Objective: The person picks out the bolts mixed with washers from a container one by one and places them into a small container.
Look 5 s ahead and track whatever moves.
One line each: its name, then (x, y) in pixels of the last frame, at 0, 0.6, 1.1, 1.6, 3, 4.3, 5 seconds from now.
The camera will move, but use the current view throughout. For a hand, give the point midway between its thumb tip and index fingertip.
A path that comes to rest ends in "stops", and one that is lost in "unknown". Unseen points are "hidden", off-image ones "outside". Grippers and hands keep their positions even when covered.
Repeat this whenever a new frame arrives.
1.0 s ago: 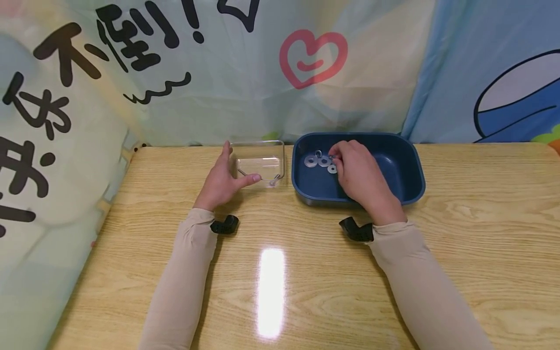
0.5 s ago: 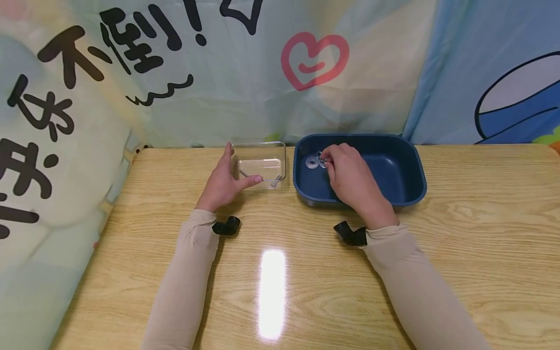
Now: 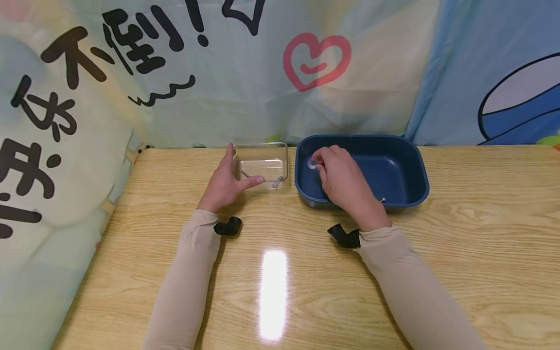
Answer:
silver bolt: (313, 162) (298, 163) (288, 165) (278, 167) hidden (280, 173) (280, 173)
right hand: (331, 164) (316, 164) (305, 165) (295, 168) (292, 174) (328, 173) (351, 175)

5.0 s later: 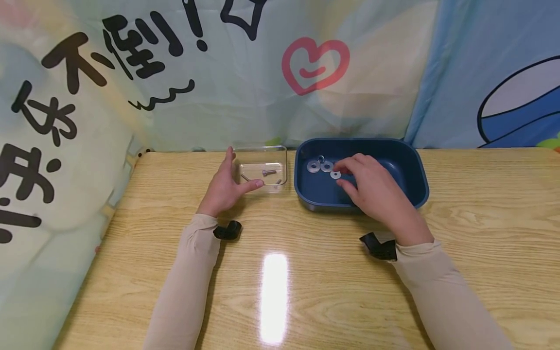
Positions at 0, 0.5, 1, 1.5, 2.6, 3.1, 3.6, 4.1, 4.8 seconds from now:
right hand: (350, 178) (355, 183) (355, 192) (356, 198) (370, 200) (375, 197) (377, 197) (375, 190) (379, 195)

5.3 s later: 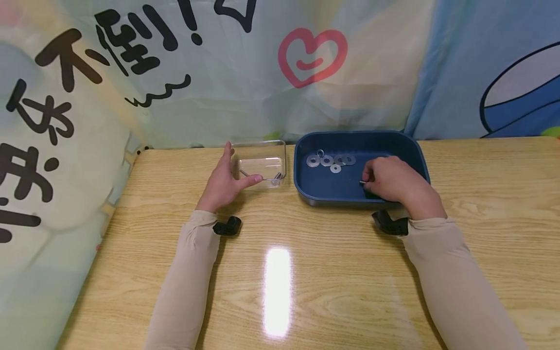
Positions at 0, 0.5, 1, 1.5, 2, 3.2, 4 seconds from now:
silver bolt: (363, 183) (360, 176) (355, 171) (343, 167) (330, 165) (296, 165) (280, 166)
right hand: (377, 183) (374, 177) (368, 173) (357, 168) (342, 164) (311, 165) (297, 168)

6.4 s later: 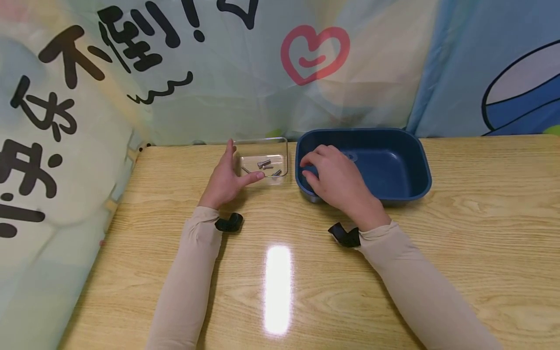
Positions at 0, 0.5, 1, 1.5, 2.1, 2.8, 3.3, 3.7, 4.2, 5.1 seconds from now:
small thin silver bolt: hidden hidden hidden hidden hidden hidden hidden hidden (360, 193) (353, 178)
right hand: (320, 171) (330, 173) (339, 173) (348, 181) (357, 189) (366, 192) (374, 191) (377, 191) (377, 191) (368, 181)

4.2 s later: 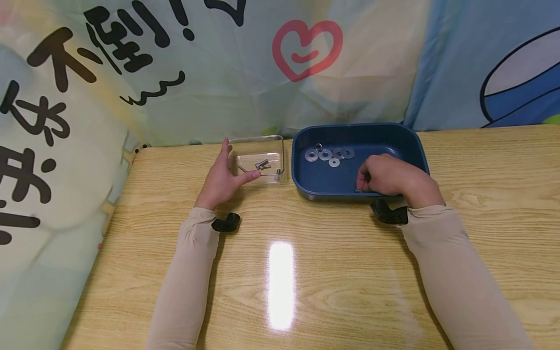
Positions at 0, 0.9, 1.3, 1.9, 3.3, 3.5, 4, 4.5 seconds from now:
small thin silver bolt: (358, 190) (350, 174) (347, 170) (336, 166) (286, 164) (278, 165) (270, 168) (268, 169)
right hand: (374, 187) (366, 177) (362, 171) (351, 168) (305, 166) (299, 167) (293, 168) (291, 170)

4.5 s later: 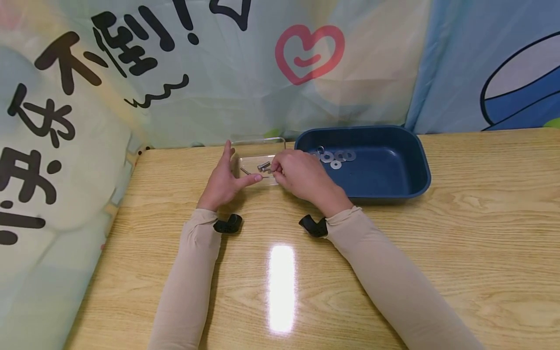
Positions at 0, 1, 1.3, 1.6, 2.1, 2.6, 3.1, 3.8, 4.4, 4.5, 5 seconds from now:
right hand: (293, 171) (297, 173) (303, 172) (317, 171) (336, 170) (355, 173) (371, 176) (390, 186) stops

